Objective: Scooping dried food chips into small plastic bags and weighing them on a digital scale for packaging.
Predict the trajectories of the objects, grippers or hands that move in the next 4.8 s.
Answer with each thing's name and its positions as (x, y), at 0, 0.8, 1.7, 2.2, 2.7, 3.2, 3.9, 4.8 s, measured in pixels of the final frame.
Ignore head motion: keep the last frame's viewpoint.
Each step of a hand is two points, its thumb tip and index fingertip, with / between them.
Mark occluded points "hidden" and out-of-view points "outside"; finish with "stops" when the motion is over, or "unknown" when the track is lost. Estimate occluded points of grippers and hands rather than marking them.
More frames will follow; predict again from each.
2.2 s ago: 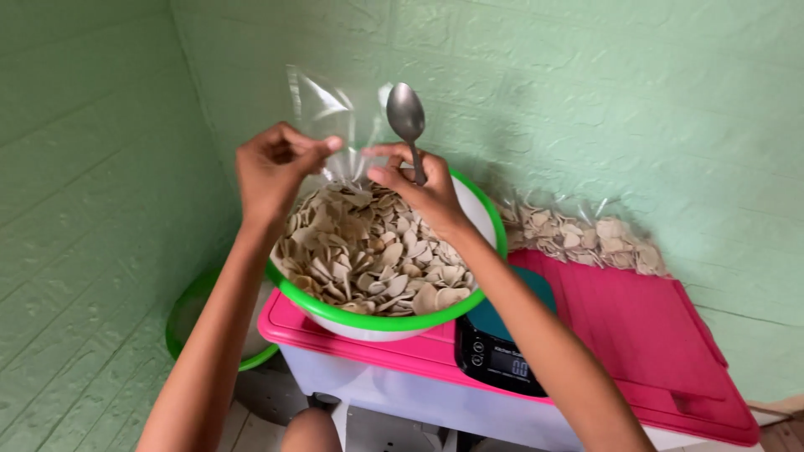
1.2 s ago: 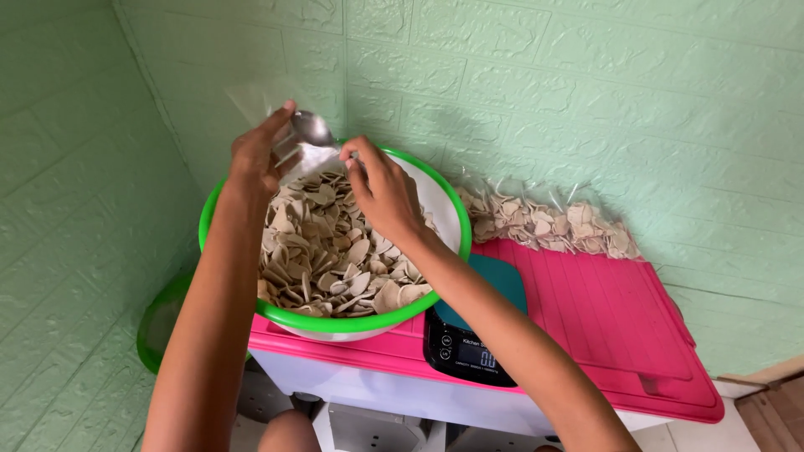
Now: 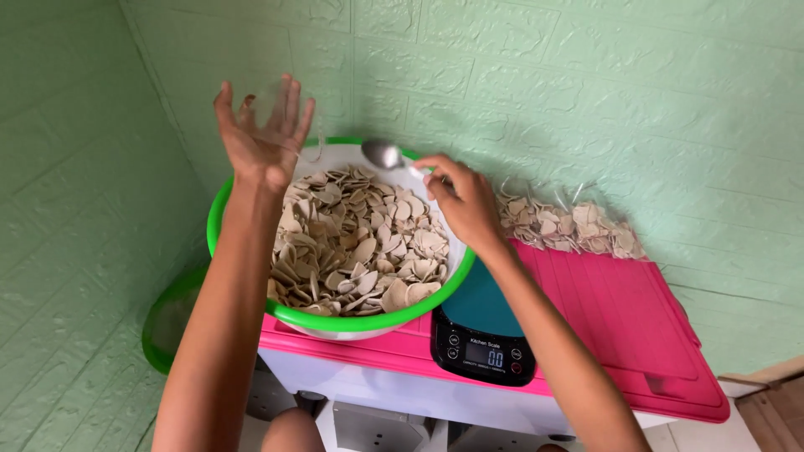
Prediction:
metal spoon: (406, 164) (347, 228) (380, 129) (376, 120) (369, 216) (358, 227) (358, 226) (395, 169)
small clear plastic bag: (279, 119) (279, 126) (279, 136) (274, 143) (282, 147) (282, 147) (277, 147) (285, 147)
left hand: (226, 84)/(250, 90) (214, 98)/(258, 112) (224, 123)/(255, 125) (221, 141)/(254, 143) (230, 131)/(263, 139) (229, 133)/(261, 142) (225, 131)/(256, 140) (219, 130)/(254, 136)
right hand: (430, 180)/(412, 168) (360, 226)/(345, 227) (408, 131)/(388, 132) (394, 130)/(378, 128) (384, 218)/(374, 218) (348, 223)/(338, 223) (358, 227)/(350, 227) (414, 168)/(403, 168)

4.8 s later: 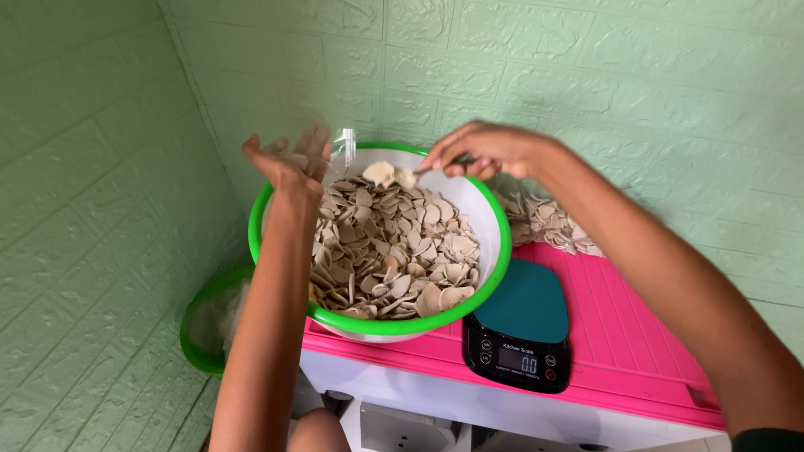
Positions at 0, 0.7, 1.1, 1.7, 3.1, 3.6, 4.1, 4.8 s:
metal spoon: (417, 171) (387, 104) (358, 216) (377, 224) (422, 169) (361, 130) (451, 213) (418, 250)
small clear plastic bag: (310, 151) (310, 152) (308, 152) (309, 151) (310, 152) (330, 157) (319, 133) (320, 133)
left hand: (249, 135)/(282, 140) (251, 152)/(283, 158) (251, 141)/(280, 145) (258, 139)/(290, 140) (252, 141)/(279, 148) (276, 149)/(303, 139) (263, 126)/(301, 132) (263, 119)/(303, 132)
right hand: (436, 170)/(425, 170) (402, 111)/(392, 104) (367, 216)/(346, 217) (397, 222)/(379, 223) (448, 164)/(431, 166) (379, 122)/(364, 134) (460, 195)/(454, 201) (425, 242)/(415, 248)

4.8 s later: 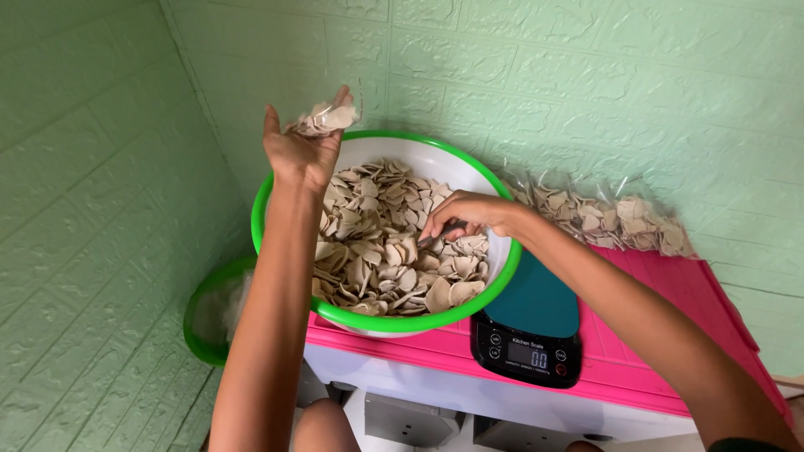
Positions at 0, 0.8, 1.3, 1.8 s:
metal spoon: (425, 240) (429, 103) (420, 100) (391, 226)
left hand: (265, 104)/(306, 118) (281, 113)/(307, 125) stops
right hand: (432, 232)/(422, 238) (457, 95)/(441, 107) (439, 103)/(428, 109) (396, 221)/(385, 226)

